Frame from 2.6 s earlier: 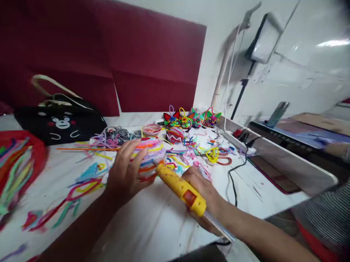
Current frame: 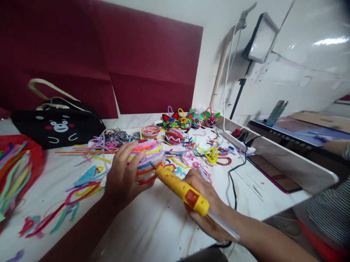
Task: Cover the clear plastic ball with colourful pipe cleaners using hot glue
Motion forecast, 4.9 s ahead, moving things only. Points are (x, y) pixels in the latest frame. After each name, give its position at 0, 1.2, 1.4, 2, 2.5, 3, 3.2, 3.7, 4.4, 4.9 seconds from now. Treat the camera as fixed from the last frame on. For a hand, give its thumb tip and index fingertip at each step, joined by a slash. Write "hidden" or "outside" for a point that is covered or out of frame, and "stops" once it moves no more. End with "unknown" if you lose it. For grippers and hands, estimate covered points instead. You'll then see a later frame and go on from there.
clear plastic ball with pipe cleaner stripes: (146, 161) (147, 161) (145, 161) (144, 161) (131, 153) (132, 152) (133, 153) (134, 154) (139, 156) (144, 160)
yellow hot glue gun: (184, 191) (183, 192) (186, 189) (188, 182) (163, 205) (155, 210) stops
light pink pipe cleaner: hidden hidden hidden hidden hidden hidden hidden hidden (186, 143) (178, 143)
left hand: (154, 171)/(148, 152) (154, 172)/(148, 153) (154, 170)/(146, 151) (153, 169)/(142, 149) (145, 160)/(120, 135) (147, 163)/(119, 135) (148, 164)/(122, 136) (148, 164)/(123, 138) (150, 166)/(130, 141) (152, 168)/(141, 146)
right hand: (185, 202)/(183, 197) (184, 205)/(185, 201) (188, 201)/(187, 197) (188, 197)/(185, 189) (172, 215)/(169, 204) (170, 203)/(164, 192) (194, 158)/(187, 160) (186, 156)/(184, 159) (190, 141)/(192, 143) (183, 136)/(186, 140)

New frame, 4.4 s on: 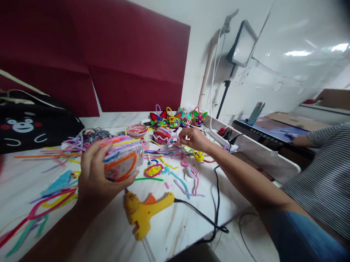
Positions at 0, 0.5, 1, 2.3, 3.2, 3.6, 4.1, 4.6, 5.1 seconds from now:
clear plastic ball with pipe cleaner stripes: (121, 158) (127, 162) (129, 167) (131, 166) (132, 168) (132, 168) (132, 167) (132, 167) (125, 168)
light pink pipe cleaner: (174, 143) (164, 143) (142, 155) (139, 157) (140, 160) (139, 161) (138, 157) (135, 154) (130, 151)
left hand: (134, 168)/(110, 142) (136, 170)/(123, 148) (140, 173)/(128, 152) (139, 176)/(138, 163) (138, 176)/(138, 162) (138, 177)/(138, 164) (138, 180)/(134, 162) (140, 178)/(125, 158) (138, 183)/(111, 158)
right hand: (177, 141)/(180, 142) (169, 136)/(173, 140) (159, 157)/(162, 162) (161, 161)/(163, 165) (162, 161)/(162, 164) (161, 161)/(160, 163) (158, 161)/(158, 161) (156, 160)/(150, 157) (152, 156)/(152, 154)

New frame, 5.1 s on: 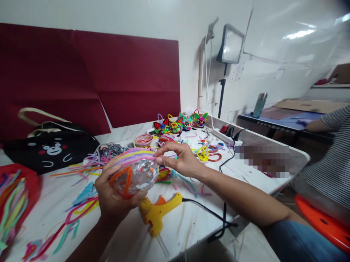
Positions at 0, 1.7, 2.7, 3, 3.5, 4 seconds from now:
clear plastic ball with pipe cleaner stripes: (135, 173) (135, 180) (153, 149) (148, 160) (142, 162) (141, 160)
light pink pipe cleaner: (137, 159) (142, 160) (160, 131) (154, 141) (150, 141) (146, 141)
left hand: (147, 186)/(122, 166) (140, 201)/(112, 175) (152, 157)/(125, 142) (146, 166)/(118, 153) (140, 169)/(117, 154) (139, 171)/(119, 151)
right hand: (155, 161)/(155, 159) (161, 165)/(164, 164) (177, 144)/(173, 145) (172, 152)/(170, 152) (165, 159)/(166, 156) (164, 165)/(163, 147)

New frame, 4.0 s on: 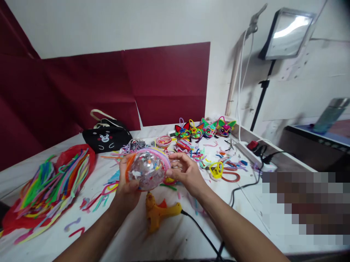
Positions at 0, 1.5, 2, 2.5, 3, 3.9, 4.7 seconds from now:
clear plastic ball with pipe cleaner stripes: (148, 169) (152, 171) (152, 173) (154, 171) (157, 168) (168, 163) (167, 169)
light pink pipe cleaner: (155, 152) (156, 158) (155, 160) (156, 158) (162, 157) (175, 152) (171, 161)
left hand: (141, 180)/(135, 155) (155, 191)/(140, 162) (158, 196)/(138, 160) (154, 191)/(137, 152) (155, 185)/(143, 147) (164, 174)/(169, 149) (167, 183)/(173, 161)
right hand: (164, 178)/(170, 159) (169, 176)/(170, 158) (172, 178)/(171, 156) (171, 176)/(172, 154) (172, 169)/(171, 154) (178, 159)/(179, 155) (171, 164)/(175, 162)

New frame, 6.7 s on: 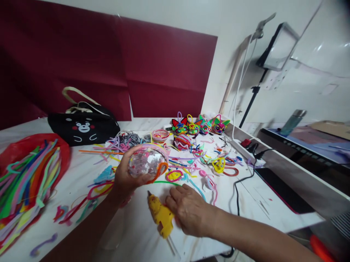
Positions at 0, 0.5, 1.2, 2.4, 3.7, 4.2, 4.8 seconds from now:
clear plastic ball with pipe cleaner stripes: (148, 163) (150, 165) (154, 167) (157, 167) (166, 174) (166, 175) (164, 177)
left hand: (151, 171)/(140, 148) (148, 172)/(139, 147) (155, 172)/(145, 148) (161, 176)/(149, 150) (163, 182)/(162, 157) (162, 184)/(163, 159) (164, 188)/(163, 161)
right hand: (174, 216)/(166, 204) (169, 180)/(169, 154) (166, 182)/(168, 153) (170, 184)/(173, 153) (166, 191)/(171, 154) (166, 194)/(170, 155) (162, 199)/(169, 153)

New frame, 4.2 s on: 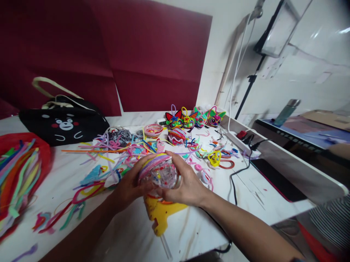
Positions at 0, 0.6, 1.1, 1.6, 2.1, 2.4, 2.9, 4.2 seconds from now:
clear plastic ball with pipe cleaner stripes: (158, 173) (156, 176) (148, 168) (146, 164) (141, 159) (146, 162) (148, 165) (150, 165)
yellow hot glue gun: (159, 213) (159, 213) (159, 213) (156, 212) (180, 198) (175, 186) (171, 184) (174, 186)
left hand: (153, 184)/(155, 157) (156, 188)/(155, 158) (146, 173)/(142, 149) (147, 171)/(139, 148) (145, 166)/(133, 146) (149, 171)/(139, 151) (153, 175)/(144, 153) (155, 176)/(147, 154)
right hand: (158, 194)/(162, 152) (154, 200)/(161, 150) (184, 222)/(167, 202) (171, 221)/(162, 204) (185, 205)/(178, 194) (176, 197)/(172, 186) (173, 197)/(173, 190) (176, 198)/(176, 192)

